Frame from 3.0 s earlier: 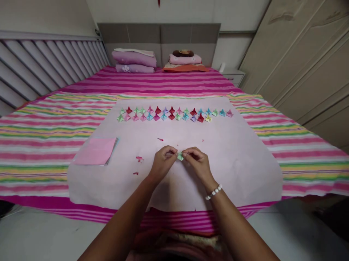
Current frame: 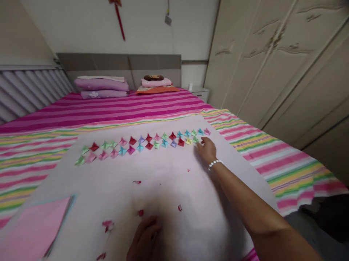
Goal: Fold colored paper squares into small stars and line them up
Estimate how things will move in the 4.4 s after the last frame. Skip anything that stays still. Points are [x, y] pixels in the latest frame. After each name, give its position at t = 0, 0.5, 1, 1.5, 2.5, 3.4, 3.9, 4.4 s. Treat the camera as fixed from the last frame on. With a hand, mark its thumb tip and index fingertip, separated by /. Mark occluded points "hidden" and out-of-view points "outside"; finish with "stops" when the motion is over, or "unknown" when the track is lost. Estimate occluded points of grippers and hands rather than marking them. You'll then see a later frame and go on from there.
pink paper square: [34, 229] [34, 229] [34, 229] [34, 229] [34, 228] [15, 247] [18, 246] [19, 242]
left hand: [158, 231]/[162, 226] [101, 256]/[108, 244] [62, 222]/[52, 217] [71, 218]/[55, 216] [68, 214]/[54, 214] [36, 224]/[41, 233] [46, 224]/[45, 221] unknown
right hand: [200, 142]/[200, 138] [159, 213]/[157, 206] [151, 212]/[152, 201] [151, 214]/[154, 202] [152, 213]/[153, 202] [153, 213]/[153, 202] [149, 214]/[151, 202] [53, 226]/[57, 231]

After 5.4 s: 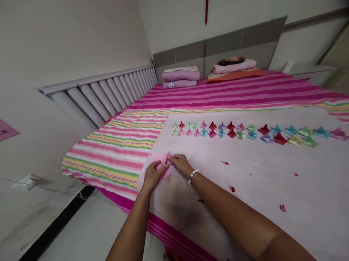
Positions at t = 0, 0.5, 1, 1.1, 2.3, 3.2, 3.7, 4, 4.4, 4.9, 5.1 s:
pink paper square: [162, 162] [153, 160] [140, 159] [147, 159] [275, 207] [284, 213] [304, 215] [337, 246] [338, 253] outside outside
right hand: [167, 156]/[168, 155] [168, 158]/[168, 155] [170, 155]/[171, 156] [171, 157]/[172, 160] [308, 219]/[299, 214] [324, 258]/[320, 254] outside/[328, 240] outside/[325, 228] outside/[337, 231] outside/[338, 215] [341, 245]/[345, 249]

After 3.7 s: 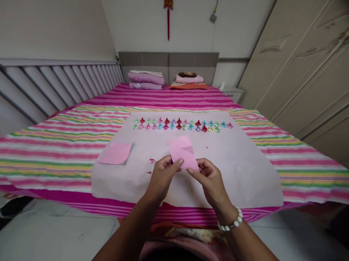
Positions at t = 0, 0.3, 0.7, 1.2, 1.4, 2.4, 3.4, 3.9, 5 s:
pink paper square: [183, 153] [190, 161] [192, 165] [196, 175] [195, 176] [195, 171] [201, 175] [202, 180] [196, 175]
left hand: [184, 159]/[184, 163] [190, 166]/[183, 160] [187, 166]/[185, 156] [189, 168]/[189, 169] [189, 169]/[184, 176] [192, 170]/[191, 173] [194, 170]/[191, 178] [196, 174]/[190, 182] [193, 172]/[191, 158]
right hand: [188, 170]/[192, 163] [192, 165]/[191, 157] [196, 160]/[195, 158] [192, 165]/[197, 152] [192, 161]/[196, 164] [194, 172]/[202, 181] [210, 158]/[206, 172] [206, 161]/[207, 171] [200, 169]/[195, 166]

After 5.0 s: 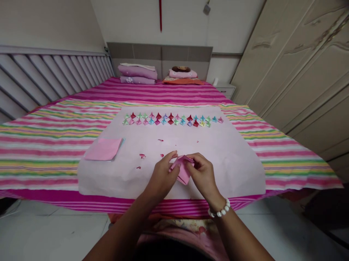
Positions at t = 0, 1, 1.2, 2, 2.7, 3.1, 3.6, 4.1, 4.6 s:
pink paper square: [183, 169] [185, 170] [181, 174] [186, 163] [185, 159] [187, 161] [185, 159] [186, 162] [184, 161]
left hand: [180, 166]/[179, 152] [183, 164]/[182, 155] [186, 162]/[182, 153] [182, 168]/[179, 173] [182, 162]/[182, 155] [179, 165]/[186, 165] [185, 167]/[186, 158] [184, 170]/[190, 165] [185, 164]/[185, 160]
right hand: [187, 163]/[182, 160] [187, 163]/[186, 161] [181, 167]/[184, 168] [190, 157]/[193, 158] [188, 164]/[187, 165] stops

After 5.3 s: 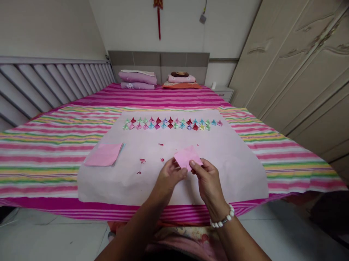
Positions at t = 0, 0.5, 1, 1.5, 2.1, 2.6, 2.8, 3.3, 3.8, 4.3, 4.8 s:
pink paper square: [187, 157] [191, 168] [193, 168] [188, 171] [188, 177] [186, 179] [185, 179] [187, 169] [189, 174] [185, 166] [181, 166]
left hand: [184, 164]/[181, 156] [187, 173]/[187, 171] [180, 167]/[185, 171] [188, 173]/[190, 173] [181, 171]/[190, 171] [188, 174]/[188, 166] [184, 169]/[182, 162] [186, 171]/[185, 176] [184, 172]/[182, 178] [190, 170]/[188, 167] [183, 167]/[187, 171]
right hand: [191, 161]/[191, 163] [196, 175]/[189, 154] [193, 173]/[193, 169] [189, 175]/[190, 172] [195, 175]/[195, 173] [189, 174]/[188, 171] [188, 172]/[190, 176] [194, 166]/[194, 170] [191, 168]/[192, 171] [186, 168]/[185, 171] [188, 171]/[181, 167]

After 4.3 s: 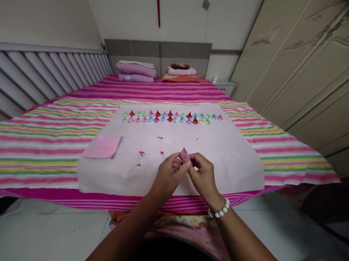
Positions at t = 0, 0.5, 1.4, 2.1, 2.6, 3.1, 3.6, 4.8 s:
pink paper square: [184, 157] [180, 158] [188, 165] [190, 166] [189, 162] [185, 162] [186, 165] [185, 165]
left hand: [189, 161]/[187, 158] [182, 158]/[186, 162] [187, 166]/[187, 152] [185, 160]/[185, 161] [183, 161]/[183, 164] [184, 164]/[183, 168] [185, 166]/[179, 162] [182, 158]/[187, 158]
right hand: [185, 159]/[184, 162] [187, 162]/[180, 158] [194, 163]/[187, 161] [189, 161]/[190, 152] [188, 160]/[191, 163] [187, 159]/[189, 158] [187, 164]/[190, 155] [191, 163]/[190, 164]

